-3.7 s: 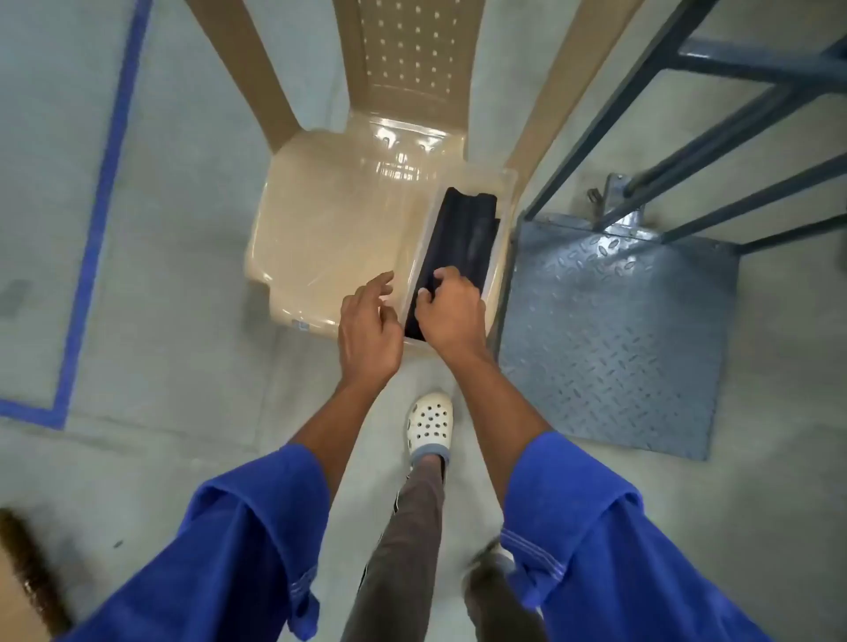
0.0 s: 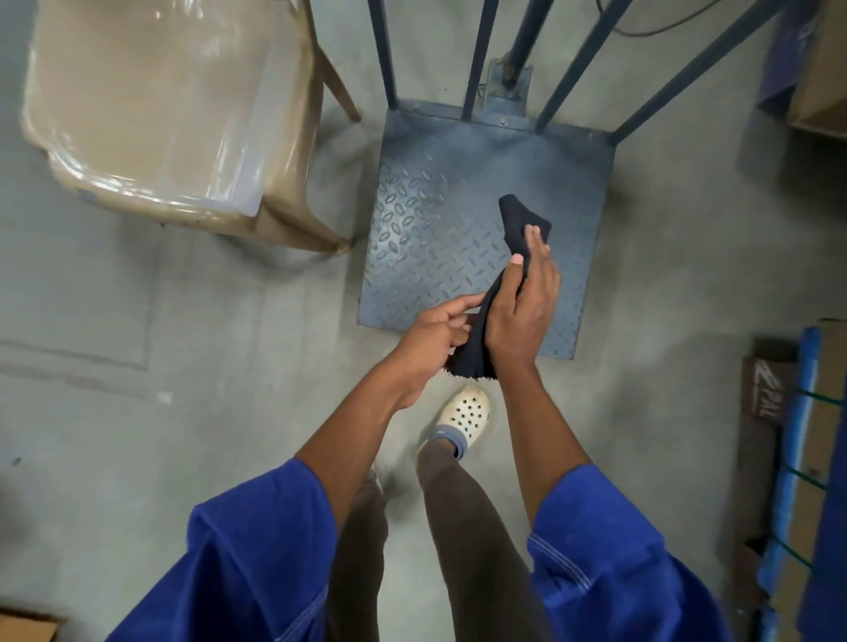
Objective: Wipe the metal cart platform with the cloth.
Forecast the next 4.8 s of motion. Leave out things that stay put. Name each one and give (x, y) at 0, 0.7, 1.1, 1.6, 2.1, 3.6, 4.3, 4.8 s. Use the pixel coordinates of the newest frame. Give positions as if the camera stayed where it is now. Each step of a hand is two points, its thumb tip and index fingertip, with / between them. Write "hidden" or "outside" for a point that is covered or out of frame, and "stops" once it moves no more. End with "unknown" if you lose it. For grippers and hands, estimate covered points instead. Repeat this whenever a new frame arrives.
black cloth: (506, 285) (450, 257) (434, 280) (412, 294) (422, 254) (436, 264) (484, 249) (459, 320)
left hand: (463, 335)/(494, 296) (391, 277)/(381, 250) (380, 273)/(373, 252) (382, 275)/(367, 253) (378, 277)/(376, 251) (389, 300)/(392, 269) (389, 291)/(389, 275) (357, 279)/(363, 268)
right hand: (523, 256)/(537, 227) (430, 241)/(444, 216) (408, 268)/(417, 241) (389, 287)/(389, 261) (393, 247)/(400, 218) (410, 253)/(421, 228) (460, 232)/(477, 211) (438, 306)/(452, 285)

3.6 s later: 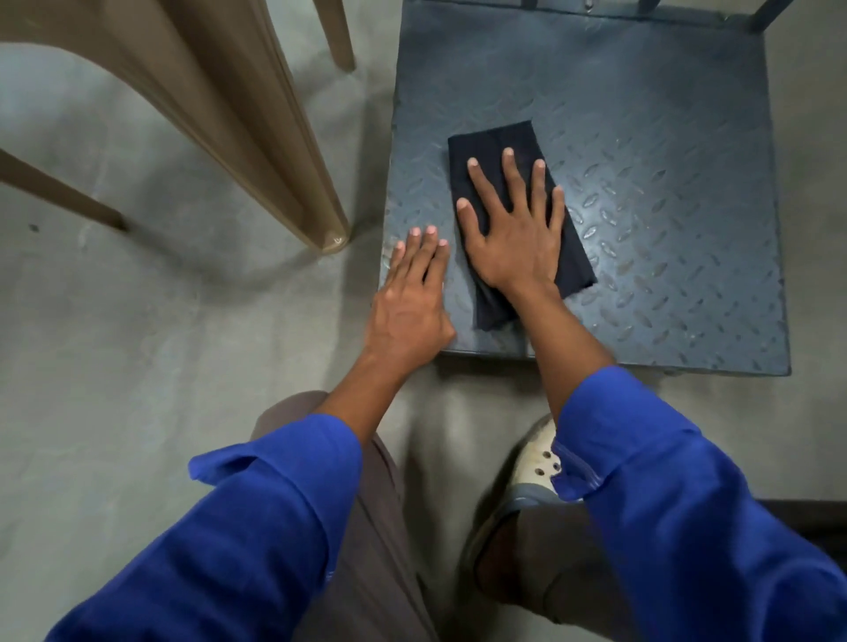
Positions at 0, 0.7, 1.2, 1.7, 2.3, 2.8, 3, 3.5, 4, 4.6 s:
black cloth: (513, 218) (593, 187) (571, 313) (418, 238) (444, 261) (555, 302) (435, 289) (592, 254) (503, 257) (567, 282)
left hand: (433, 290)/(432, 238) (431, 275)/(427, 250) (374, 244)/(382, 229) (359, 243)/(374, 237) (406, 234)/(417, 220) (420, 248)/(425, 232) (444, 254)/(440, 232) (469, 270)/(448, 220) (444, 263)/(441, 220) (441, 255)/(436, 221)
right hand: (467, 200)/(481, 157) (549, 158)/(572, 124) (527, 290)/(550, 249) (372, 227)/(374, 184) (398, 249)/(412, 201) (512, 276)/(534, 236) (396, 292)/(403, 238) (550, 230)/(573, 190) (461, 246)/(472, 203) (522, 261)/(547, 221)

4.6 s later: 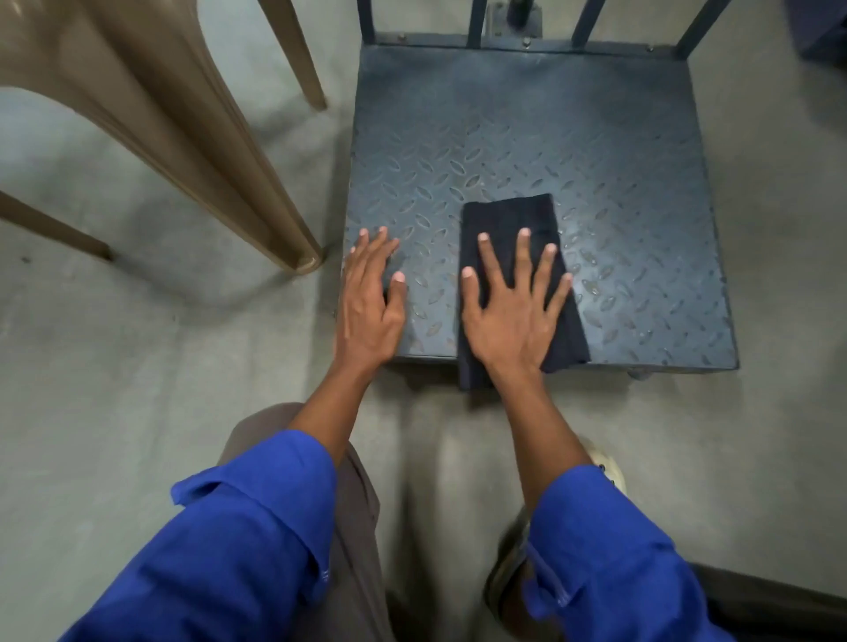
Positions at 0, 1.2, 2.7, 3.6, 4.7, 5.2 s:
black cloth: (517, 287) (381, 302) (608, 266) (671, 307) (593, 259) (629, 306)
left hand: (395, 267)/(391, 236) (313, 257)/(320, 215) (420, 277)/(407, 237) (520, 283)/(503, 241) (507, 283)/(503, 240) (507, 282)/(503, 241)
right hand: (473, 270)/(495, 232) (332, 308)/(340, 258) (577, 241)/(605, 213) (638, 281)/(673, 259) (556, 247)/(582, 215) (592, 286)/(628, 259)

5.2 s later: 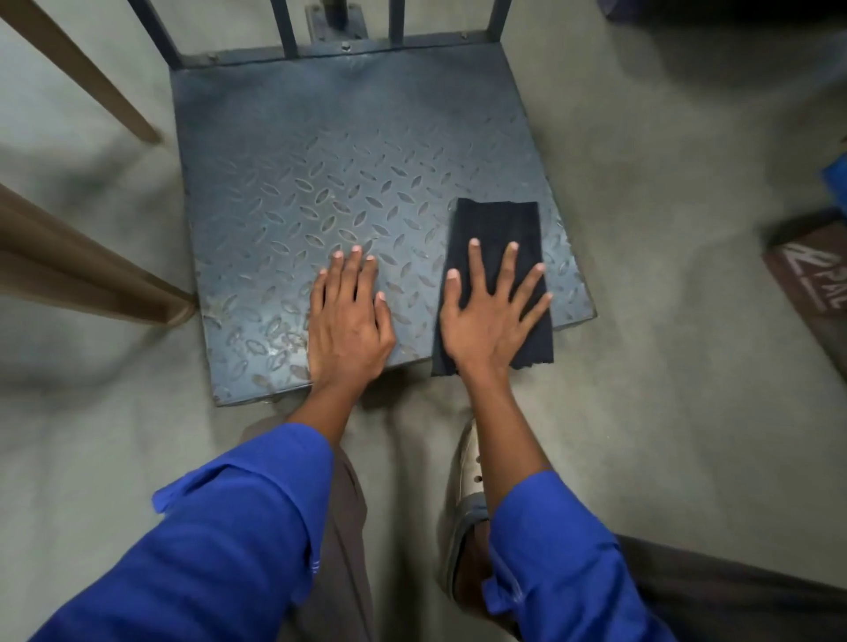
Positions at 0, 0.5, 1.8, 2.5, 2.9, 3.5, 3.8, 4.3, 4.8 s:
black cloth: (495, 285) (440, 237) (432, 211) (470, 184) (411, 224) (471, 223) (475, 225) (454, 161) (485, 140)
left hand: (376, 289)/(364, 250) (374, 286)/(353, 246) (368, 289)/(350, 245) (372, 288)/(350, 245) (370, 290)/(349, 246) (373, 286)/(347, 246) (386, 216)/(366, 186) (392, 219)/(368, 178) (392, 220)/(367, 177)
right hand: (458, 274)/(485, 242) (400, 234)/(411, 199) (397, 224)/(439, 187) (434, 135)/(458, 105) (370, 191)/(367, 153) (435, 179)/(443, 145) (452, 177)/(467, 145) (438, 107)/(454, 82) (462, 91)/(472, 67)

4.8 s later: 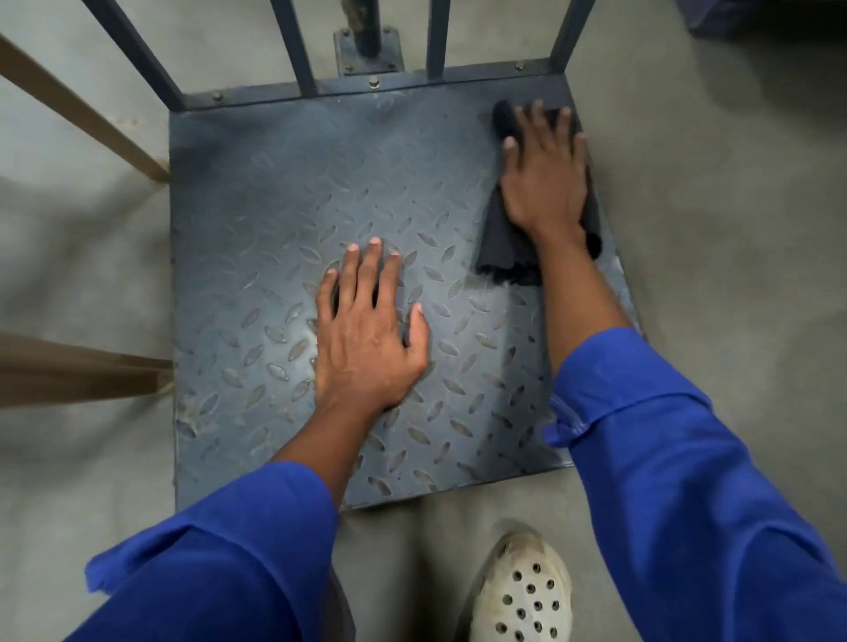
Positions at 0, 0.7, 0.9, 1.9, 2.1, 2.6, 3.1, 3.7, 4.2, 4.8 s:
black cloth: (537, 193) (475, 169) (522, 149) (396, 245) (266, 315) (421, 250) (254, 404) (318, 303) (281, 356) (326, 287)
left hand: (415, 301)/(387, 246) (414, 302)/(384, 250) (415, 303)/(385, 245) (251, 317)/(237, 282) (227, 312)/(209, 277) (202, 303)/(198, 267) (167, 311)/(183, 279) (202, 315)/(184, 266) (194, 318)/(171, 273) (218, 354)/(193, 312)
right hand: (513, 136)/(528, 104) (457, 141)/(462, 113) (493, 108)/(517, 76) (340, 223)/(342, 182) (220, 317)/(189, 266) (372, 227)/(384, 186) (184, 405)/(174, 357) (279, 290)/(269, 251) (239, 336)/(224, 284) (267, 276)/(264, 235)

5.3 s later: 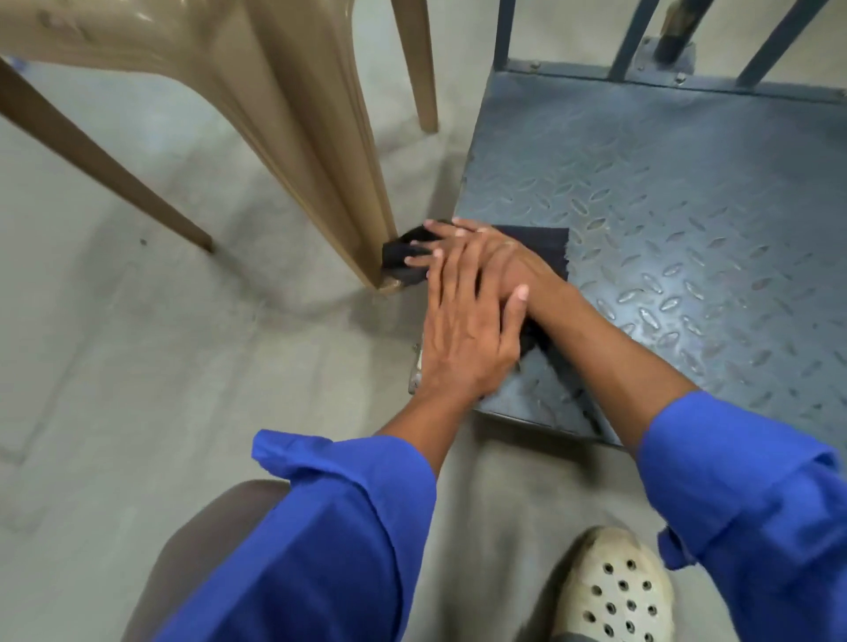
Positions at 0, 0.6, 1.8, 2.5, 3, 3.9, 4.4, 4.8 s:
black cloth: (487, 267) (500, 227) (501, 187) (523, 172) (523, 122) (579, 109) (524, 123) (546, 126)
left hand: (509, 285)/(494, 235) (461, 290)/(448, 248) (479, 275)/(453, 234) (497, 199)/(488, 162) (491, 189)/(476, 117) (502, 190)/(486, 129) (503, 186)/(480, 133) (507, 178)/(484, 136)
right hand: (479, 250)/(478, 216) (454, 206)/(444, 182) (472, 166)/(472, 137) (487, 160)/(484, 126) (484, 106)/(476, 96) (578, 89)/(578, 57) (510, 112)/(495, 81) (518, 114)/(515, 83)

